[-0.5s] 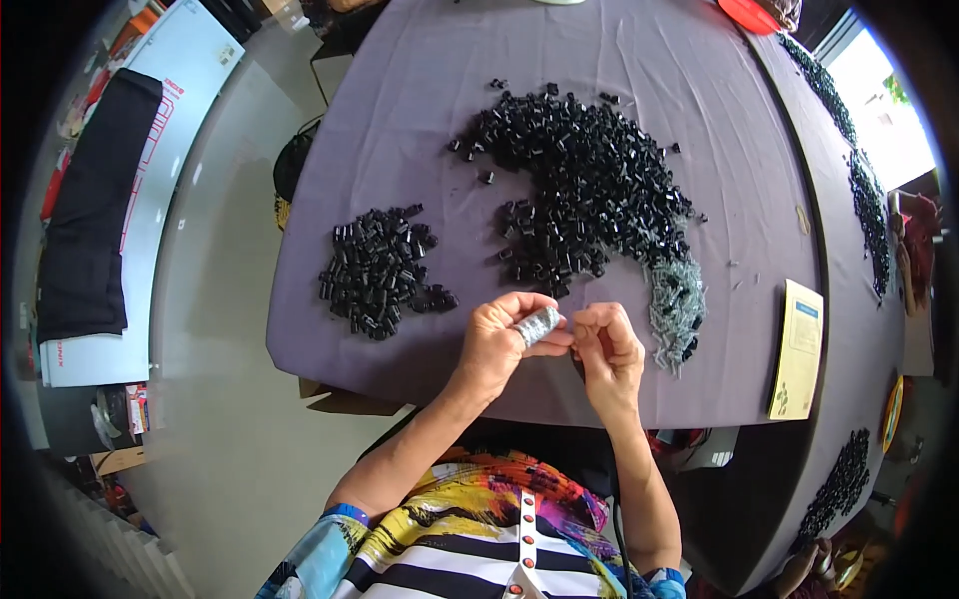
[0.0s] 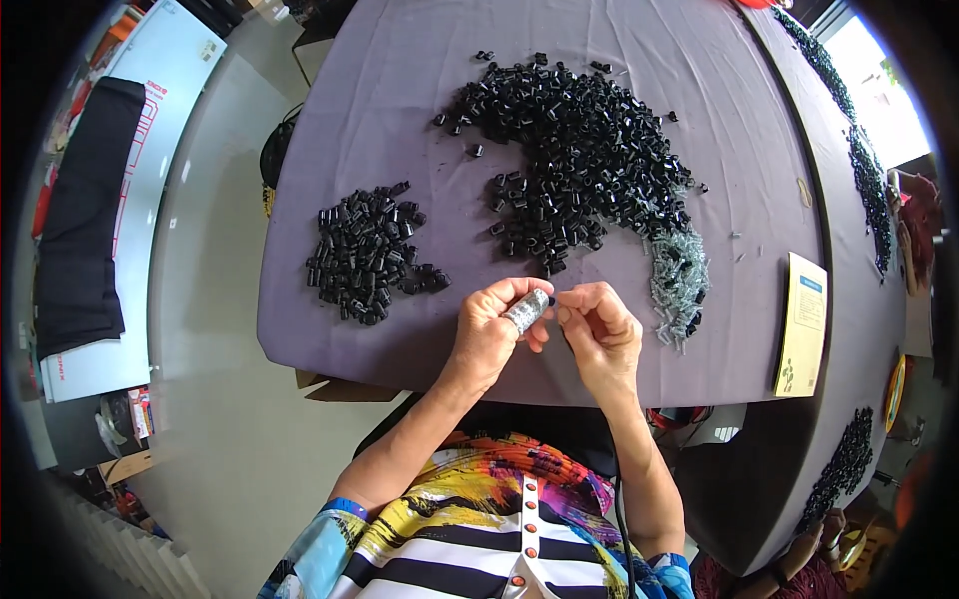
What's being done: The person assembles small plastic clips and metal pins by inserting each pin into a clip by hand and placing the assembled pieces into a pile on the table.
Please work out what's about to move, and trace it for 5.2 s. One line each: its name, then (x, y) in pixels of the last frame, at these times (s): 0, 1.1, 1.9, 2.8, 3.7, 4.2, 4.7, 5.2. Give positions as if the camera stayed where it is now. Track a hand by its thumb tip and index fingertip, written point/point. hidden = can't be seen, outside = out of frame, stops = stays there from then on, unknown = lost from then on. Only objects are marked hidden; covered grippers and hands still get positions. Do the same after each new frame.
small black plastic clip: (550, 301) (528, 291) (522, 281) (532, 286) hidden hidden hidden hidden
left hand: (537, 296)/(550, 288) (514, 292)/(524, 282) (512, 282)/(520, 273) (521, 290)/(530, 279) (547, 305)/(545, 297) (540, 304)/(544, 306) (536, 309)/(549, 304) (472, 278)/(468, 276)
right hand: (563, 311)/(564, 304) (550, 299)/(556, 281) (558, 289)/(546, 269) (557, 284)/(551, 277) (562, 314)/(553, 286) (556, 315)/(554, 304) (556, 316)/(557, 313) (648, 252)/(651, 248)

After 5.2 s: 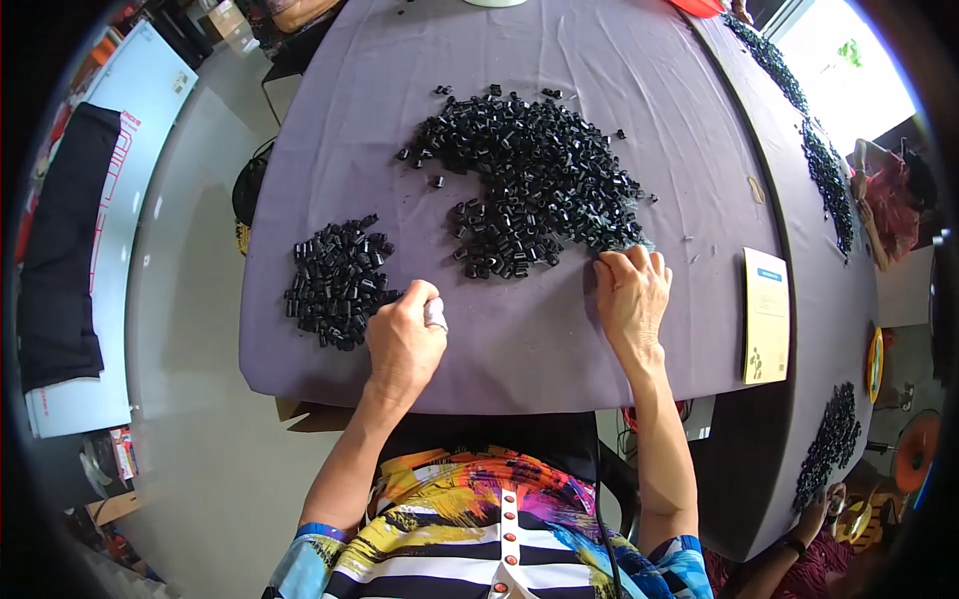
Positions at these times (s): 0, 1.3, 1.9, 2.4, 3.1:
left hand: (438, 303)/(434, 301) (552, 269)/(560, 263) (567, 273)/(579, 262) (523, 321)/(535, 305) (520, 325)/(530, 313)
right hand: (602, 263)/(604, 259) (583, 311)/(587, 304) (587, 313)/(591, 297) (552, 324)/(550, 314) (542, 334)/(543, 323)

